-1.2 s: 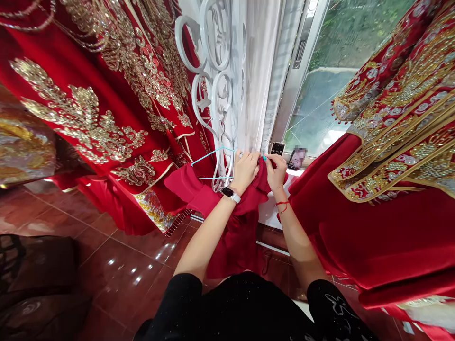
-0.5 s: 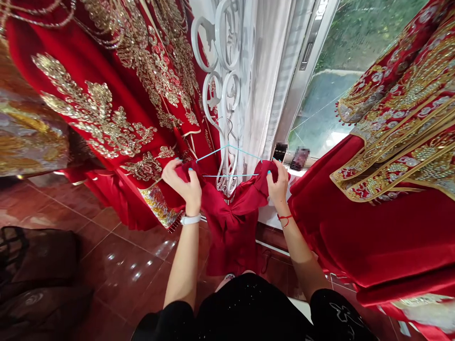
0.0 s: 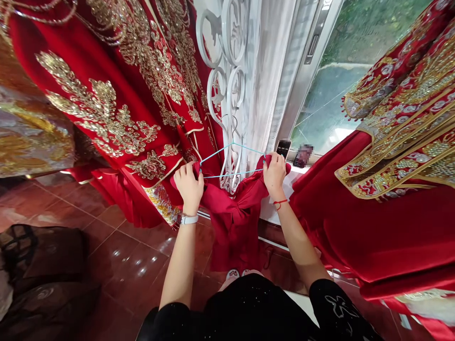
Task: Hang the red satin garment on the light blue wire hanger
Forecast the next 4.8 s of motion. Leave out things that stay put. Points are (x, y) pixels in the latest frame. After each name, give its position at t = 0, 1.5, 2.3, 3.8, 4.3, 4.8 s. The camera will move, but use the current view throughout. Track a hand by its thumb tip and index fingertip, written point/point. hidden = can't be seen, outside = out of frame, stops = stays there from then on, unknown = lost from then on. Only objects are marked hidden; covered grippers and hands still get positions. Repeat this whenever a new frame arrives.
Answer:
red satin garment: (235, 220) (236, 217) (241, 223) (232, 228) (231, 229) (228, 225)
light blue wire hanger: (232, 161) (234, 161) (246, 151) (231, 155) stops
left hand: (200, 173)/(194, 163) (186, 171)/(185, 162) (201, 177)/(205, 175) (190, 204)/(194, 206) (195, 200)/(191, 194) (194, 196)/(190, 192)
right hand: (267, 163)/(267, 156) (277, 158)/(274, 155) (276, 186)/(274, 182) (266, 187)/(264, 191) (251, 184)/(247, 185) (245, 181)/(246, 176)

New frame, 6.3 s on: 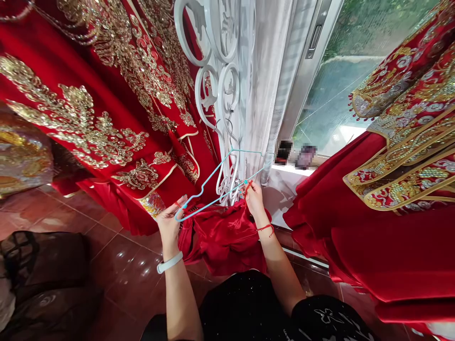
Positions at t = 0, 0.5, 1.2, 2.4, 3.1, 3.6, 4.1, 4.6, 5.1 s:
red satin garment: (224, 237) (230, 246) (227, 241) (229, 237) (233, 238) (237, 243) (240, 238) (239, 235) (240, 234)
left hand: (188, 206)/(185, 200) (190, 233)/(186, 226) (184, 196)/(181, 191) (203, 187)/(201, 188) (204, 184)/(202, 190) (205, 189)/(201, 195) (200, 188)/(195, 194) stops
right hand: (243, 182)/(245, 185) (250, 188)/(250, 194) (250, 187)/(247, 190) (246, 186)/(246, 192) (247, 190)/(248, 197) (282, 193)/(281, 193) (290, 176)/(289, 171) (284, 170)/(283, 165) (270, 166)/(271, 169)

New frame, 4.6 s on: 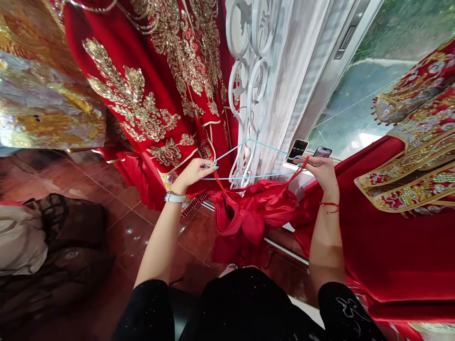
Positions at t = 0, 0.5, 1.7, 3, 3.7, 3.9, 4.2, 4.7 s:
left hand: (218, 169)/(212, 174) (219, 170)/(212, 176) (214, 175)/(202, 161) (200, 191)/(192, 187) (196, 181)/(180, 177) (197, 174)/(172, 165) (201, 167)/(178, 150) (214, 167)/(211, 157)
right hand: (296, 163)/(296, 160) (284, 158)/(284, 161) (269, 177)/(271, 176) (244, 170)/(241, 173) stops

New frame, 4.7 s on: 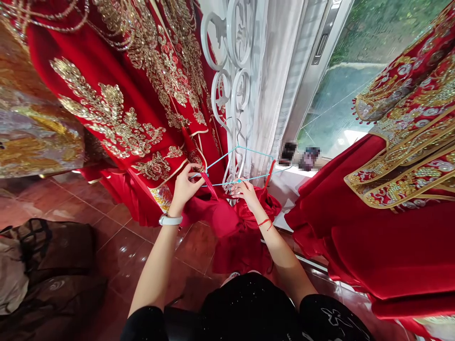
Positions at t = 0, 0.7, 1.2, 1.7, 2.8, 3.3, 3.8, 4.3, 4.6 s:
red satin garment: (237, 225) (237, 223) (238, 223) (241, 220) (238, 215) (239, 220) stops
left hand: (205, 178)/(201, 167) (206, 177)/(205, 175) (206, 177)/(204, 177) (207, 176)/(205, 178) (200, 191)/(192, 176) (202, 194)/(197, 182) (198, 194)/(193, 193) (191, 192)/(185, 196) (189, 189)/(180, 196)
right hand: (235, 179)/(233, 183) (271, 207)/(272, 207) (283, 193)/(285, 197) (299, 170)/(299, 166) (284, 172)/(285, 166) (212, 188)/(213, 178) (206, 186)/(208, 182) (210, 182)/(212, 183) (209, 182)/(213, 185)

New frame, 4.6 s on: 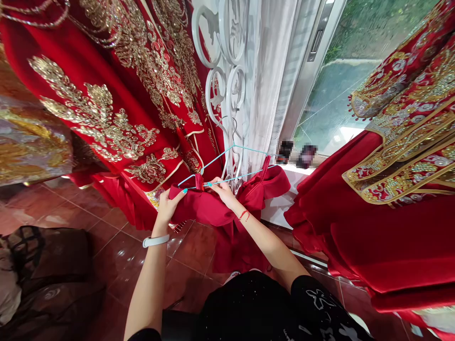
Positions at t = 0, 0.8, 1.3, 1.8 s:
left hand: (186, 192)/(177, 198) (207, 179)/(202, 179) (209, 175)/(206, 170) (208, 176)/(207, 166)
right hand: (207, 183)/(210, 186) (209, 183)/(213, 187) (213, 183)/(214, 185) (287, 171)/(287, 169)

